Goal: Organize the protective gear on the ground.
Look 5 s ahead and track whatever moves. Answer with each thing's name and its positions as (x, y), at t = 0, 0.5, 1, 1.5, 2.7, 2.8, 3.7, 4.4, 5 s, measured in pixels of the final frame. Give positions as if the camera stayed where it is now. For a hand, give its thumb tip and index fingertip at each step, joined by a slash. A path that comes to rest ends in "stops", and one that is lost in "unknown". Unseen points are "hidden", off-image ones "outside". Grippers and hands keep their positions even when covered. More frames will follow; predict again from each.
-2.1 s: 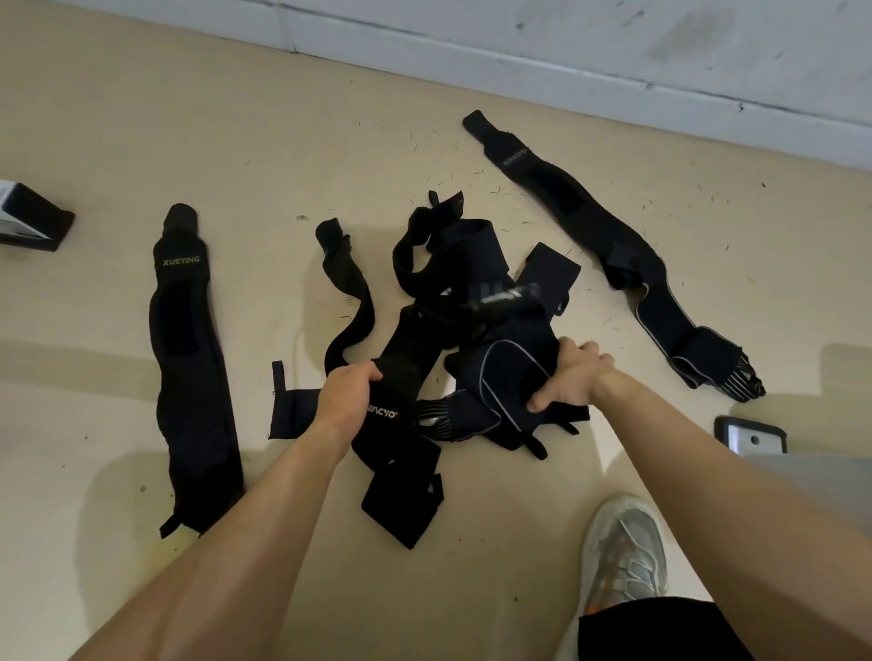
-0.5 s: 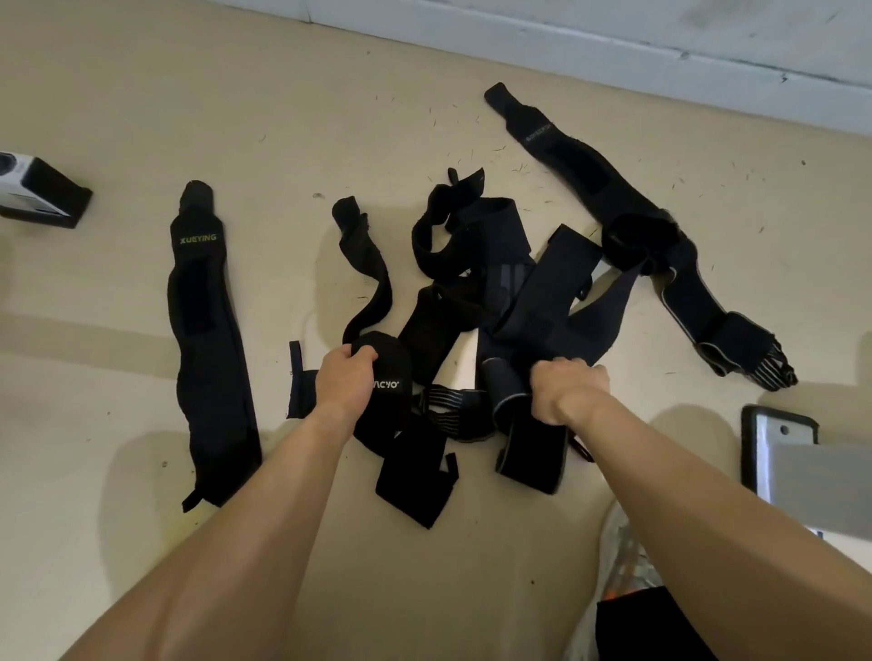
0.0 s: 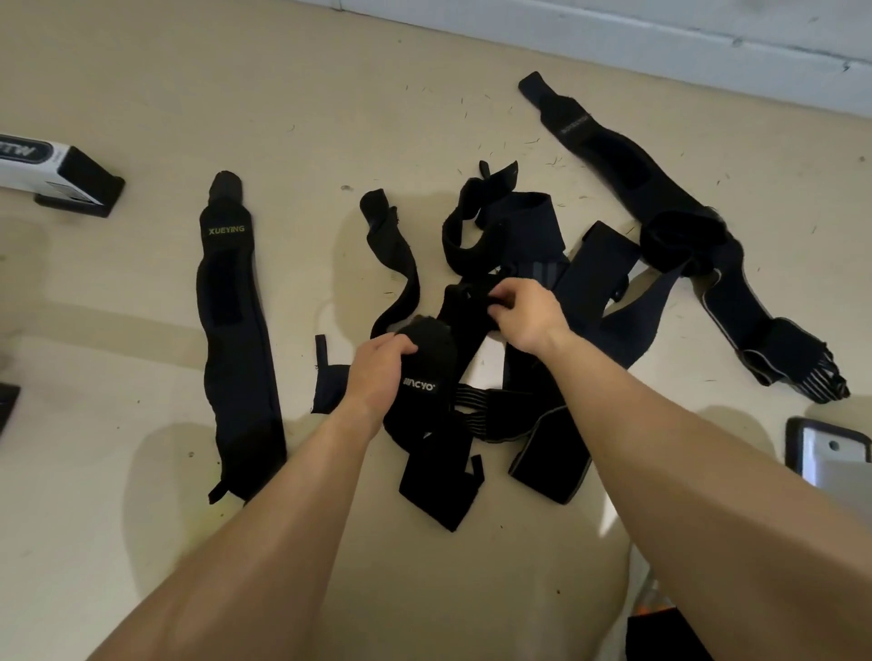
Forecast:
black INCYO wrist wrap: (429, 423) (443, 405) (449, 412) (447, 432) (433, 415) (431, 415) (429, 374) (425, 312) (464, 488)
second black INCYO wrist wrap: (466, 316) (515, 284) (531, 294) (550, 287) (489, 350) (479, 355) (547, 329) (789, 292) hidden
left hand: (410, 346)/(422, 352) (434, 299)/(457, 282) (443, 310)/(457, 315) (460, 332)/(463, 340) (441, 278)/(455, 281) (437, 281)/(453, 282) (424, 239)/(446, 247) (373, 96)/(410, 89) (353, 238)/outside
right hand: (492, 309)/(484, 299) (564, 284)/(538, 265) (572, 256)/(545, 248) (604, 259)/(589, 249) (475, 294)/(472, 300) (471, 297)/(487, 309) (572, 311)/(574, 306) outside/(746, 1) unknown

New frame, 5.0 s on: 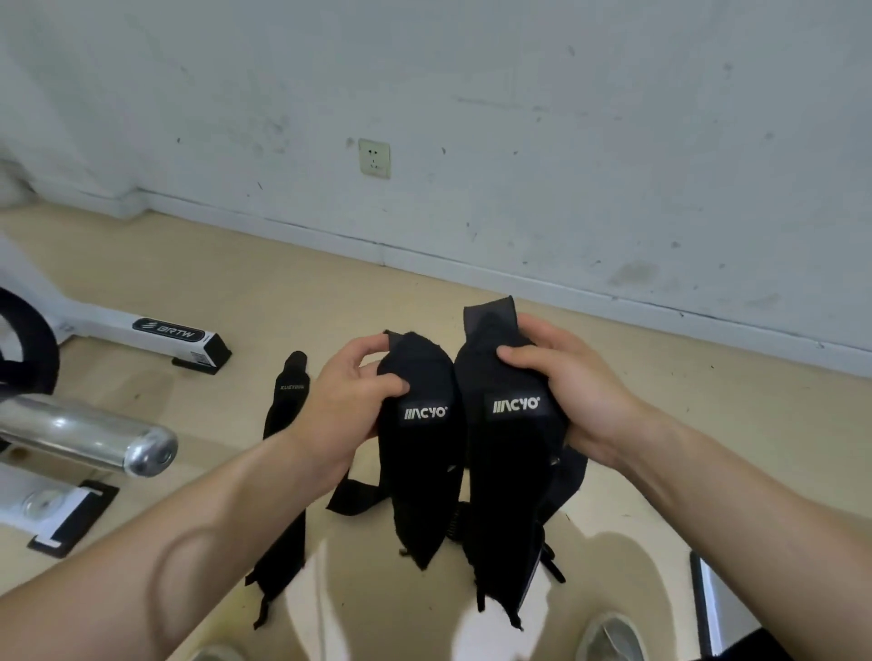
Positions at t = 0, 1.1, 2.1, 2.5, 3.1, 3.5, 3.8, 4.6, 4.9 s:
black INCYO wrist wrap: (422, 450) (430, 475) (439, 483) (423, 495) (372, 507) (338, 486) (329, 439) (333, 431) (333, 431)
second black INCYO wrist wrap: (508, 450) (468, 436) (465, 444) (433, 444) (373, 500) (339, 482) (330, 435) (334, 428) (334, 428)
black XUEYING wrist wrap: (357, 496) (357, 496) (357, 496) (357, 496) (357, 496) (357, 496) (357, 496) (357, 496) (383, 410)
left hand: (403, 385)/(410, 341) (439, 376)/(468, 364) (449, 375)/(461, 351) (412, 337)/(396, 327) (348, 398)/(326, 388) (322, 386)/(300, 377) (307, 356)/(286, 342) (372, 432)/(363, 421) (404, 456)/(408, 431)
right hand: (503, 353)/(480, 327) (480, 372)/(486, 360) (458, 374)/(467, 405) (423, 397)/(410, 408) (376, 546)/(381, 532) (358, 560)/(359, 540) (329, 495)/(336, 482) (382, 490)/(375, 488) (427, 462)/(420, 467)

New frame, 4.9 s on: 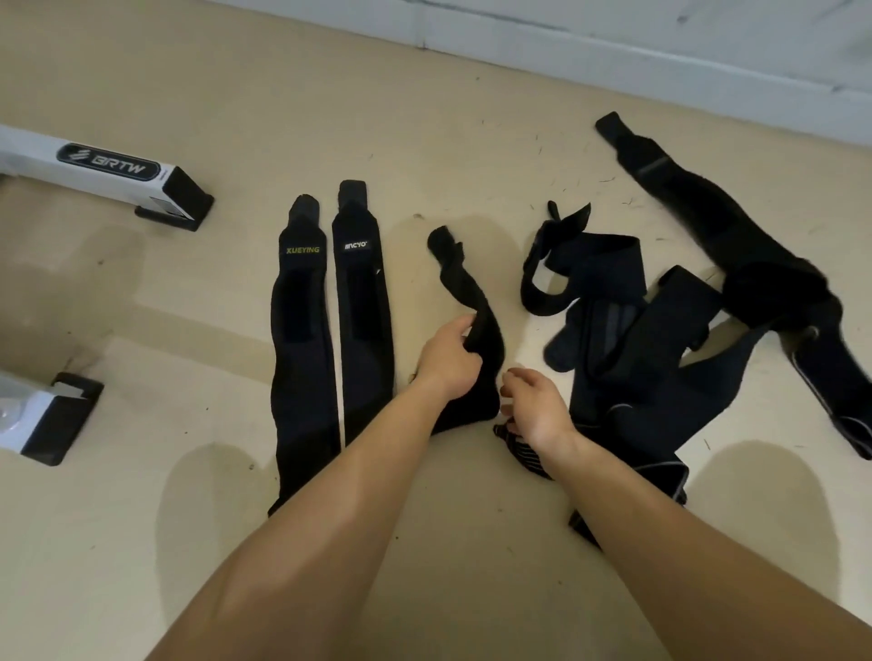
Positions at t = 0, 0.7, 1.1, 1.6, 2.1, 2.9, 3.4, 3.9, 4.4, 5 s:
black XUEYING wrist wrap: (480, 348) hidden hidden hidden hidden hidden outside (668, 523) (688, 472) (739, 477)
black wrap with yellow diamond logo: (589, 270) (589, 270) (589, 270) (589, 270) (589, 270) (589, 270) (589, 270) (589, 270) (602, 309) (596, 335)
gray-edged wrap with striped end: (634, 484) (634, 484) (634, 484) (634, 484) (634, 484) (599, 466) (571, 490) (584, 557) stops
left hand: (473, 360)/(476, 321) (467, 341)/(485, 355) (574, 341)/(586, 351) (633, 377)/(679, 365) (626, 333)/(637, 314) (453, 417)/(465, 428) (482, 405)/(487, 404) (536, 423)/(544, 423) (551, 388)/(563, 393) (616, 395)/(627, 402)
right hand: (509, 373)/(497, 377) (521, 425)/(513, 378) (580, 493)/(556, 440) (626, 453)/(627, 414) (618, 518)/(621, 525) (653, 516)/(668, 454) (565, 532)/(562, 461) (640, 403)/(659, 362) (635, 406)/(658, 373) (690, 378)/(700, 349)

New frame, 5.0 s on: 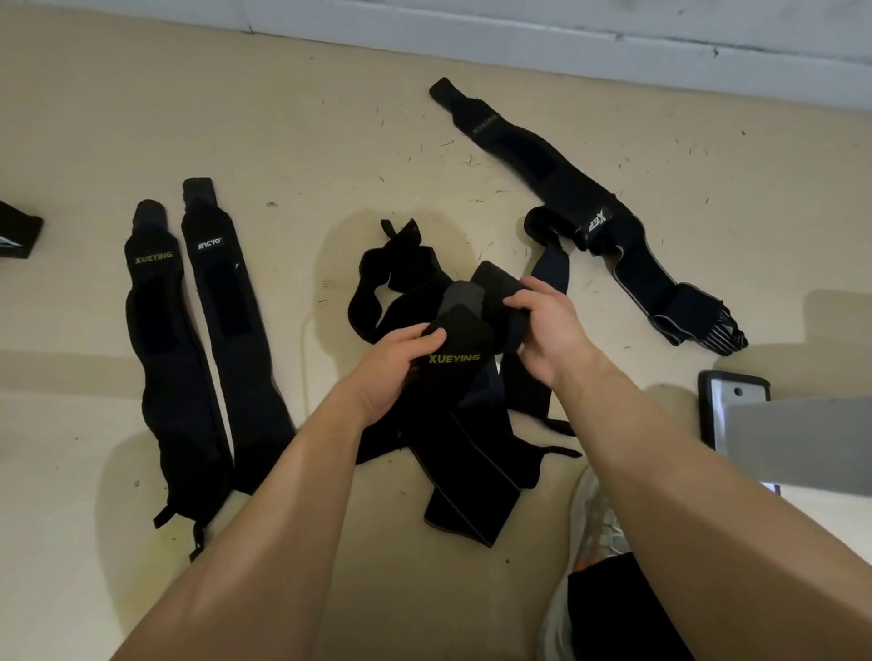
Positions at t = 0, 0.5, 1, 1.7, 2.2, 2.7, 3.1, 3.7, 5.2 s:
black XUEYING wrist wrap: (447, 365) (409, 332) (357, 347) (335, 342) (362, 382) (395, 394) (370, 390) (371, 380) (417, 373)
second black XTEP wrist wrap: (490, 409) (490, 409) (490, 409) (490, 409) (490, 409) (468, 384) (447, 360) (461, 382) (446, 357)
black wrap with yellow diamond logo: (436, 286) (433, 290) (403, 304) (404, 310) (465, 296) (441, 287) stops
left hand: (442, 333)/(458, 337) (382, 287)/(409, 281) (331, 303)/(363, 294) (283, 287)/(307, 286) (337, 318)/(354, 326) (403, 366)/(410, 366) (362, 358)/(381, 357) (358, 349)/(387, 351) (418, 351)/(426, 356)
right hand: (503, 306)/(519, 280) (470, 316)/(461, 309) (439, 346)/(414, 330) (460, 308)/(453, 326) (550, 366)/(557, 359) (419, 340)/(418, 325) (440, 316)/(428, 316) (416, 351)/(398, 352) (492, 223)/(480, 238)

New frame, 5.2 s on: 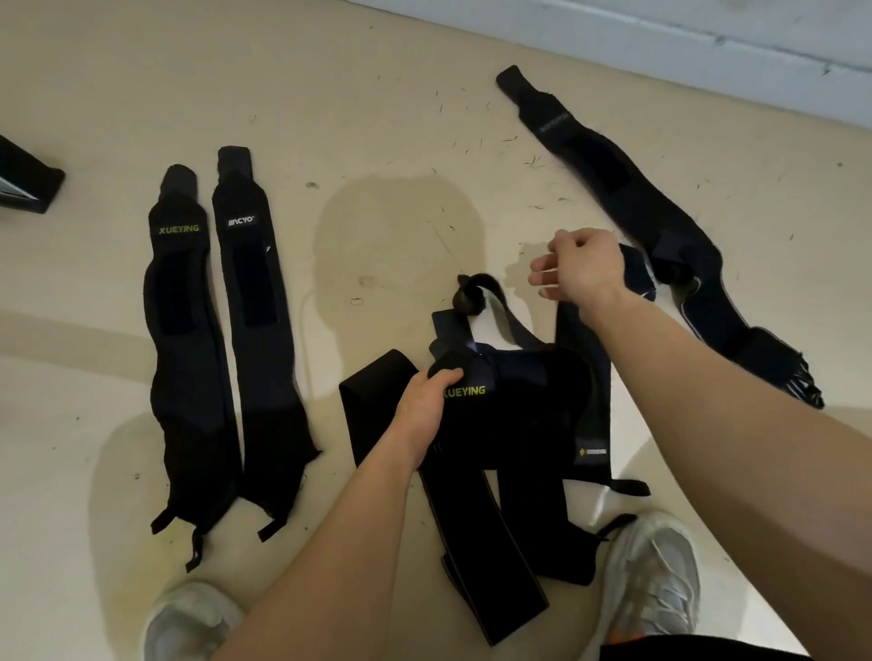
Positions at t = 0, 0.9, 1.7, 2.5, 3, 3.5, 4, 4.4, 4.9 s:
black XUEYING wrist wrap: (456, 395) (504, 425) (389, 373) (522, 343) (539, 361) (530, 353) (541, 326) (532, 337) (531, 316)
black wrap with yellow diamond logo: (525, 334) (593, 325) (602, 214) (525, 253) stops
second gray-edged wrap with striped end: (747, 348) (747, 348) (747, 348) (747, 348) (727, 364) (704, 421) (662, 372) (644, 384) (645, 388)
black wrist wrap with gray logo: (602, 166) (602, 166) (602, 166) (602, 166) (602, 166) (636, 201) (651, 222) (645, 242) (659, 255)
left hand: (460, 371)/(468, 378) (539, 416)/(542, 412) (375, 280)/(402, 290) (536, 321)/(535, 314) (547, 343)/(544, 352) (535, 333)/(537, 339) (529, 315)/(554, 300) (568, 318)/(553, 321) (577, 310)/(548, 313)
right hand: (562, 238)/(546, 253) (597, 292)/(587, 303) (659, 211)/(656, 185) (657, 354)/(651, 342) (681, 386)/(702, 362) (682, 290)/(671, 292) (671, 276)/(645, 267) (629, 301)/(602, 287) (615, 314)/(609, 286)

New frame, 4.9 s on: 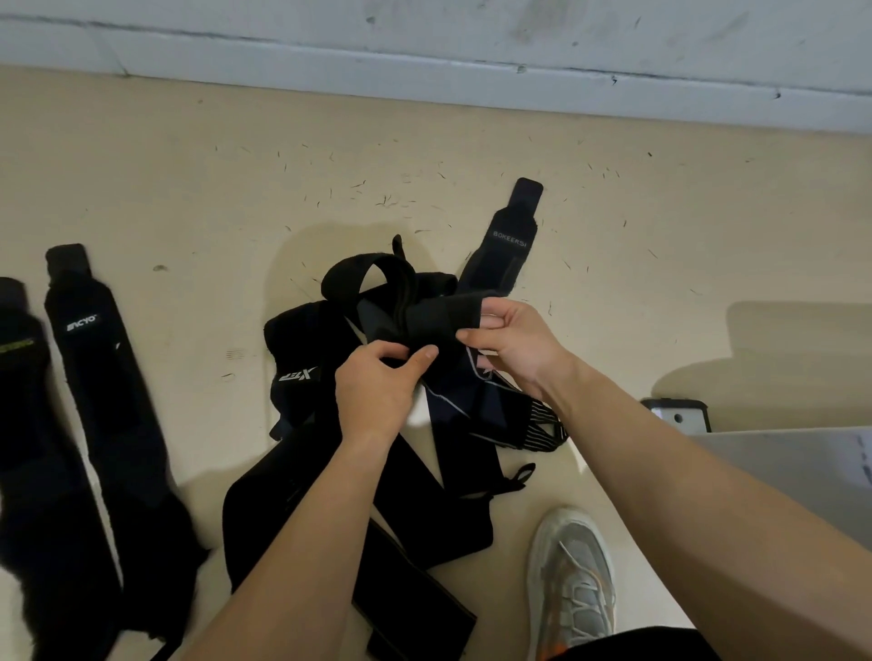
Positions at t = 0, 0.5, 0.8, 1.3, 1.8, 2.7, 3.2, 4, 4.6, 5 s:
black XUEYING wrist wrap: (388, 357) (380, 380) (329, 397) (349, 399) (374, 424) (270, 421) (310, 360) (306, 362) (291, 401) (296, 409)
black XTEP wrist wrap: (463, 443) (463, 443) (463, 443) (463, 443) (463, 443) (452, 388) (443, 375) (399, 395) (476, 372) (481, 354)
black wrap with yellow diamond logo: (372, 284) (372, 284) (372, 284) (372, 284) (372, 284) (372, 284) (372, 284) (372, 284) (372, 284) (368, 301)
second gray-edged wrap with striped end: (490, 406) (478, 400) (452, 402) (452, 402) (482, 428) (475, 448) stops
black wrist wrap with gray logo: (488, 275) (496, 277) (547, 266) (551, 280) stops
left hand: (427, 343)/(407, 349) (412, 357)/(400, 369) (365, 370)/(361, 385) (385, 367)/(379, 386) (409, 444)/(409, 446) (256, 401)/(209, 357) (300, 342)/(329, 344) (327, 354)/(339, 342) (320, 379)/(299, 366) (319, 404)/(298, 375)
right hand: (460, 338)/(450, 313) (498, 307)/(496, 286) (590, 279)/(581, 264) (589, 314)/(606, 301) (393, 389)/(394, 397) (450, 326)/(456, 321) (445, 275)/(446, 283) (404, 347)/(399, 365) (502, 295)/(515, 280) (400, 348)/(387, 318)

